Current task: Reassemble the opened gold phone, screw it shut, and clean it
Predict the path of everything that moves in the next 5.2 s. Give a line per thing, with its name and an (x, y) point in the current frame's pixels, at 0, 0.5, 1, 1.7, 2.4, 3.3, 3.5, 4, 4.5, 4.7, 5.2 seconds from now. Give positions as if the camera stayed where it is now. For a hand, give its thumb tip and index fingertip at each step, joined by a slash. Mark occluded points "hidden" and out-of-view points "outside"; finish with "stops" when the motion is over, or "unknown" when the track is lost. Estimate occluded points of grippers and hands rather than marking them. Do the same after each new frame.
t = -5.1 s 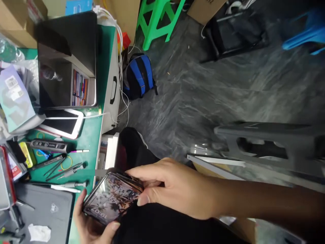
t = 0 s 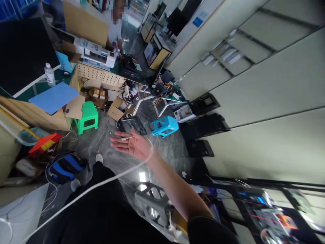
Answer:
gold smartphone: hidden hidden (108, 152) (86, 99) (100, 84) (98, 79) (100, 70) (108, 78) (116, 85) (117, 83) (115, 81)
white charging cable: (96, 186) (132, 128) (92, 123) (84, 96) (118, 61) (115, 59) (114, 56) (123, 65) (118, 52) (118, 49) (111, 49)
right hand: (131, 127)/(115, 134) (125, 107)/(124, 114) (110, 136)/(109, 139) (99, 101)/(98, 107) (117, 74)/(114, 85) (114, 76)/(116, 86) (112, 73)/(115, 85) (115, 76)/(114, 83) (122, 79)/(117, 76) (123, 73)/(118, 75) (115, 74)/(115, 79)

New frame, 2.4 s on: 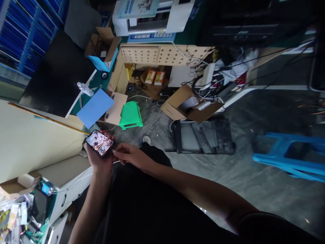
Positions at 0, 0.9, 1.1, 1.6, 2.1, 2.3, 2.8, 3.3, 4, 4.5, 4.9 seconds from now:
gold smartphone: (100, 143) (93, 143) (84, 147) (85, 176) (97, 189) (98, 189) (99, 180) (75, 159) (82, 152) (83, 151) (84, 151)
white charging cable: (81, 178) (75, 181) (68, 186) (111, 169) (78, 177) (78, 174) (65, 178) (48, 190) (97, 172) (68, 186) (67, 188)
left hand: (89, 137)/(99, 130) (76, 145)/(93, 131) (67, 154)/(85, 133) (41, 190)/(78, 164) (105, 188)/(101, 182) (105, 189)/(102, 182) (91, 180)/(98, 161) (51, 170)/(74, 142) (67, 151)/(78, 140) (65, 151)/(79, 138) (67, 152)/(80, 137)
right hand: (112, 153)/(115, 154) (110, 150)/(117, 159) (98, 160)/(111, 165) (106, 160)/(109, 164) (108, 185)/(99, 177) (103, 186)/(98, 179) (100, 167)/(103, 167) (89, 171)/(99, 173) (97, 158)/(101, 168) (95, 165)/(106, 175) (96, 165)/(107, 173)

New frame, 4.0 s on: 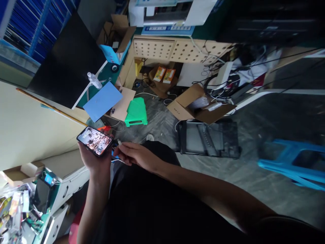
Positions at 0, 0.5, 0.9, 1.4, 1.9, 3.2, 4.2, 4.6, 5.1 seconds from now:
gold smartphone: (94, 141) (97, 139) (98, 139) (102, 142) (98, 149) (92, 156) (89, 162) stops
white charging cable: (115, 161) (85, 172) (85, 174) (86, 177) (80, 180) (76, 180) (70, 183) stops
left hand: (79, 138)/(90, 127) (79, 137)/(93, 125) (81, 139)/(94, 124) (84, 143)/(100, 129) (78, 153)/(98, 135) (73, 162)/(85, 145) (70, 169)/(82, 149) (68, 168)/(79, 149) (70, 167)/(78, 147)
right hand: (117, 145)/(117, 158) (114, 153)/(123, 165) (116, 153)/(124, 163) (118, 157)/(127, 166) (119, 161)/(117, 164) (111, 162)/(112, 165) (106, 170)/(109, 172) (108, 169)/(111, 172) (109, 167)/(107, 168)

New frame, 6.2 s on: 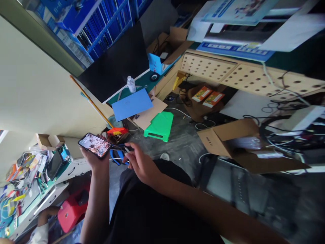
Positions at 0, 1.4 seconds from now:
gold smartphone: (94, 144) (118, 161)
white charging cable: (115, 159) (105, 189)
left hand: (79, 144)/(92, 134) (101, 158)/(120, 149)
right hand: (126, 154)/(124, 152) (130, 176)/(140, 185)

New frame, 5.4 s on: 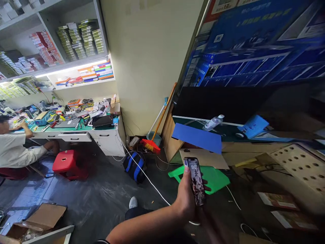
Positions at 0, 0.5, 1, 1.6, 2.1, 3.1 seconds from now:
gold smartphone: (195, 180) (199, 178) (200, 174) (202, 170) (203, 160) (191, 147)
white charging cable: hidden (146, 175) (146, 173) (146, 170) (150, 164) (157, 152)
left hand: (183, 165)/(202, 177) (187, 163)/(207, 176) (187, 160)/(207, 172) (188, 156)/(208, 168) (190, 149)/(209, 160) (172, 138)/(189, 142)

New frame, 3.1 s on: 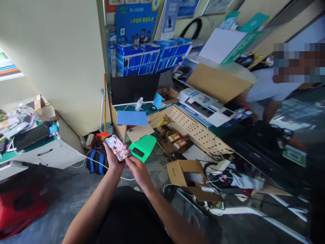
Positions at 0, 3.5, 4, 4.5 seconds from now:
gold smartphone: (117, 148) outside hidden hidden
white charging cable: (96, 162) hidden (116, 142) (79, 181)
right hand: (123, 156)/(127, 166) outside/(299, 102) unknown

